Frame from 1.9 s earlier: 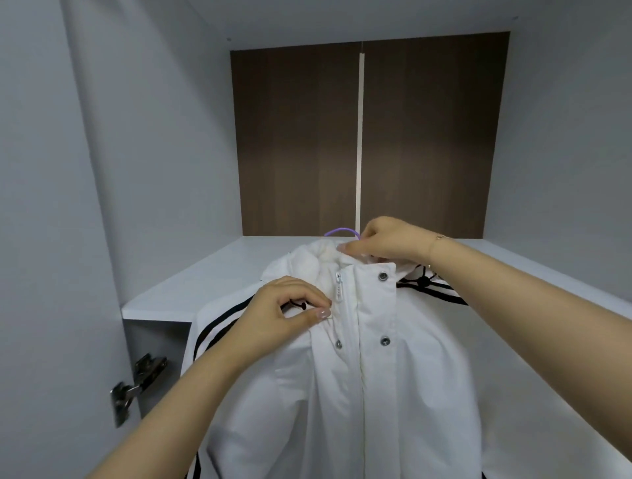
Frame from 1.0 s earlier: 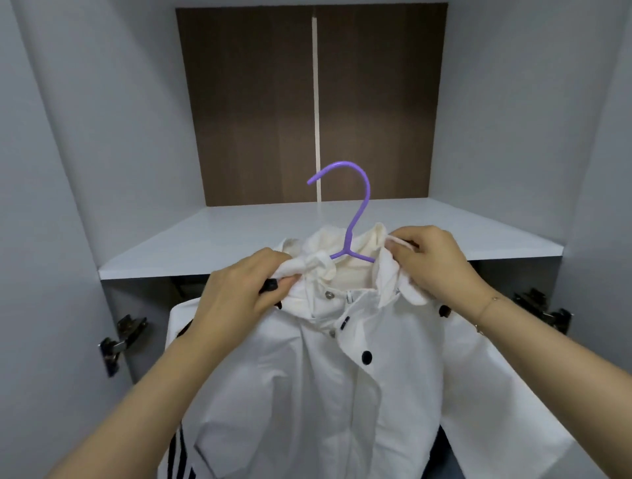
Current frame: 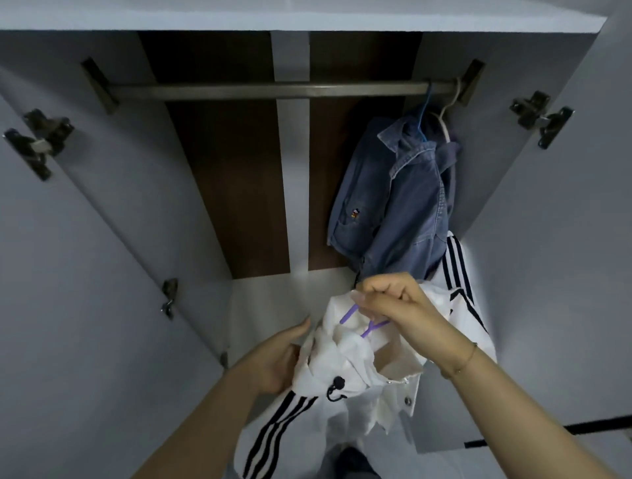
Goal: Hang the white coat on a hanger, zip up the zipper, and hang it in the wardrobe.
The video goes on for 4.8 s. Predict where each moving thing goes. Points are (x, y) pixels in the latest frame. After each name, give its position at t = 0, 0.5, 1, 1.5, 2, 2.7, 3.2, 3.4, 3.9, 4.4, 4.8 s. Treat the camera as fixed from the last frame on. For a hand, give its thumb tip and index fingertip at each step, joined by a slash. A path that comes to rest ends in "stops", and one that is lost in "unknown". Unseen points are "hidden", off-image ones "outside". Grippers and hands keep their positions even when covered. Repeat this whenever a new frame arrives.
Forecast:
white coat with black stripes: (346, 375) (324, 347) (326, 359) (324, 347) (301, 366) (310, 365) (345, 275) (356, 225) (369, 220) (373, 231) (373, 231)
purple plastic hanger: (370, 326) (364, 321) (354, 325) (353, 317) (330, 317) (322, 277) (360, 164) (385, 117) (399, 116) (404, 122) (404, 122)
left hand: (318, 320)/(335, 349) (279, 272)/(283, 257) (283, 312)/(271, 333) (300, 296)/(300, 299) (305, 309)/(309, 312) (311, 302)/(301, 310) (339, 182)/(342, 177) (326, 131)/(331, 120) (327, 202)/(327, 184) (341, 250)/(339, 219) (416, 389)/(426, 333)
right hand: (350, 293)/(391, 311) (367, 313)/(395, 330) (354, 317)/(371, 332) (377, 311)/(393, 305) (344, 307)/(362, 312) (333, 253)/(318, 251) (379, 207)/(375, 210) (391, 159)/(390, 172) (392, 161)/(400, 153) (403, 243)/(421, 207) (486, 435)/(540, 403)

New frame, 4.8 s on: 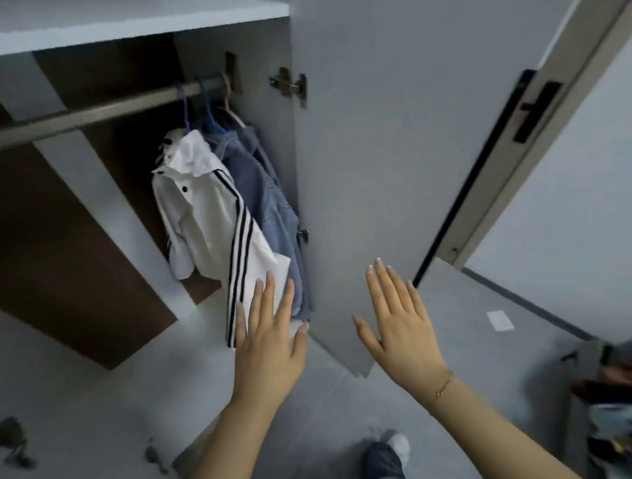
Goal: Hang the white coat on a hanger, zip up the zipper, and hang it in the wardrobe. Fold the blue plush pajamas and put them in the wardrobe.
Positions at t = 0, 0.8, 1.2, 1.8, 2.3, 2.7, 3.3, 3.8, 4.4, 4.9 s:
left hand: (305, 321)/(286, 276) outside outside outside outside outside outside outside unknown
right hand: (357, 314)/(373, 271) outside outside outside outside outside outside outside unknown

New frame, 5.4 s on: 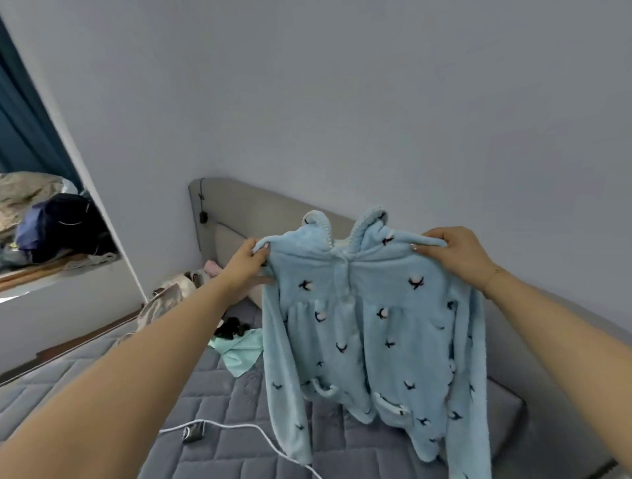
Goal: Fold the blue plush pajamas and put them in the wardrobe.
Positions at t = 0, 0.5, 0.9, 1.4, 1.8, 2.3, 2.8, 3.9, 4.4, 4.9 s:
light blue plush pajama top: (360, 331) (326, 386) outside outside outside outside outside outside outside outside
left hand: (270, 248)/(268, 254) (235, 280)/(231, 287) outside outside outside outside outside outside outside outside
right hand: (412, 246)/(418, 255) (417, 328)/(416, 331) outside outside outside outside outside outside outside outside

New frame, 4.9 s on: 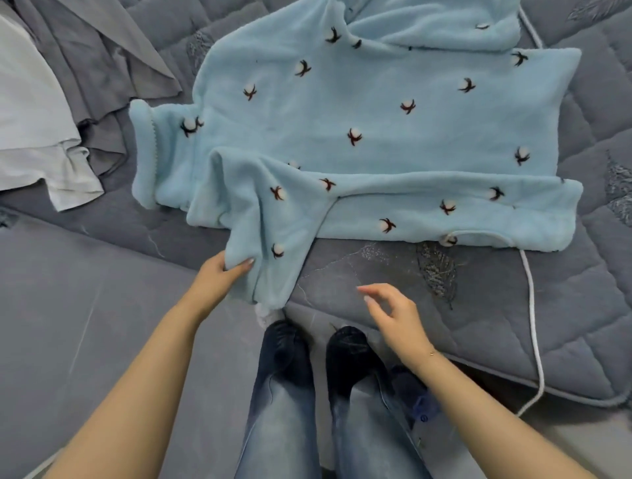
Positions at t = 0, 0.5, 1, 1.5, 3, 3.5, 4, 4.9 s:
light blue plush pajama top: (360, 143) (329, 100) (342, 111) (353, 101) (389, 123) (384, 115) (383, 124) (372, 135)
left hand: (253, 258)/(252, 251) (258, 48)/(278, 51) (241, 156)/(252, 152) (244, 135)/(262, 143) (406, 210)/(408, 182) (367, 148)/(361, 136) (361, 69)/(364, 41) (316, 77)/(323, 62)
right hand: (367, 300)/(357, 291) (321, 156)/(332, 160) (340, 157)/(331, 179) (456, 92)/(461, 77) (446, 214)/(452, 186) (472, 186)/(474, 164) (511, 80)/(512, 53) (481, 113)/(473, 111)

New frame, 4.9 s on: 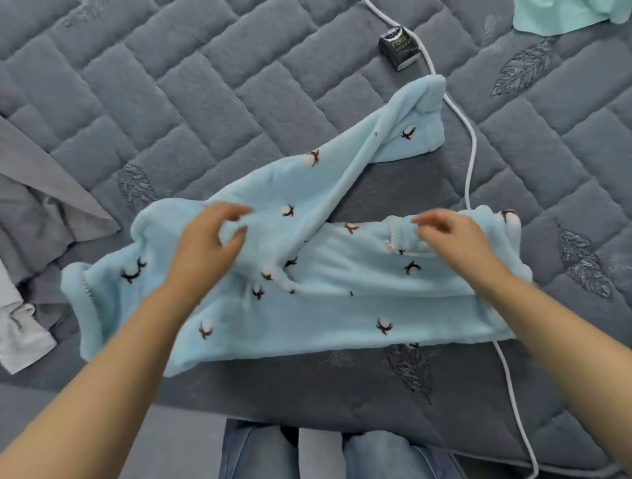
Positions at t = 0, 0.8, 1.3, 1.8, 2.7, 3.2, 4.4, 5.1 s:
light blue plush pajama top: (311, 272) (273, 284) (275, 300) (303, 291) (312, 289) (352, 294) (184, 306) (182, 302)
left hand: (243, 227)/(247, 210) (146, 293)/(156, 279) (202, 323)/(220, 310) (226, 266)/(214, 265) (361, 307)/(372, 276) (494, 252)/(460, 209) (98, 258)/(119, 250) (165, 315)/(176, 276)
right hand: (417, 229)/(409, 224) (298, 321)/(295, 297) (301, 261)/(314, 277) (452, 295)/(450, 284) (473, 292)/(490, 297) (484, 352)/(471, 342) (154, 363)/(128, 333) (210, 309)/(239, 275)

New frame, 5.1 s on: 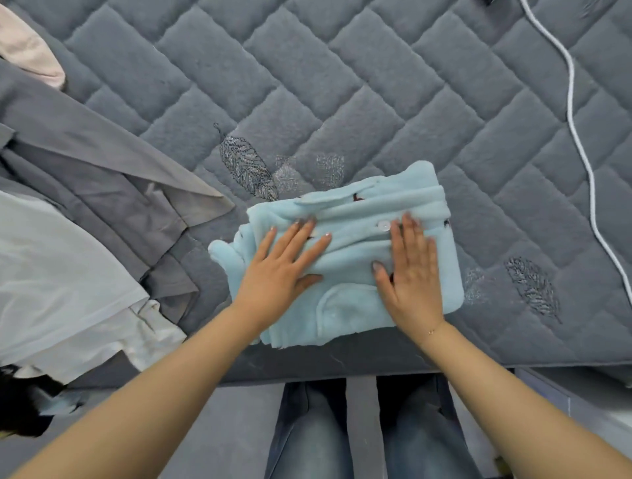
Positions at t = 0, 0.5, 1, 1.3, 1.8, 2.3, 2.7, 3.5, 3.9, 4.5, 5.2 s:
light blue plush pajama top: (341, 259) (346, 261) (349, 260) (344, 258) (343, 253) (344, 253) (346, 249) (382, 267) (388, 269) (382, 269) (382, 267)
left hand: (321, 277)/(324, 236) (299, 260)/(326, 257) (342, 219)/(325, 214) (312, 191)/(303, 187) (341, 253)/(338, 216) (281, 220)/(265, 185) (278, 227)/(275, 222) (284, 189)/(310, 219) (351, 302)/(349, 313) (332, 354)/(337, 353) (323, 197)/(318, 211)
right hand: (379, 258)/(399, 220) (381, 265)/(395, 220) (387, 251)/(381, 234) (378, 259)/(373, 228) (387, 225)/(394, 192) (329, 338)/(304, 302) (314, 299)/(292, 288) (447, 212)/(425, 213) (442, 295)/(446, 283) (454, 334)/(453, 338) (434, 190)/(446, 214)

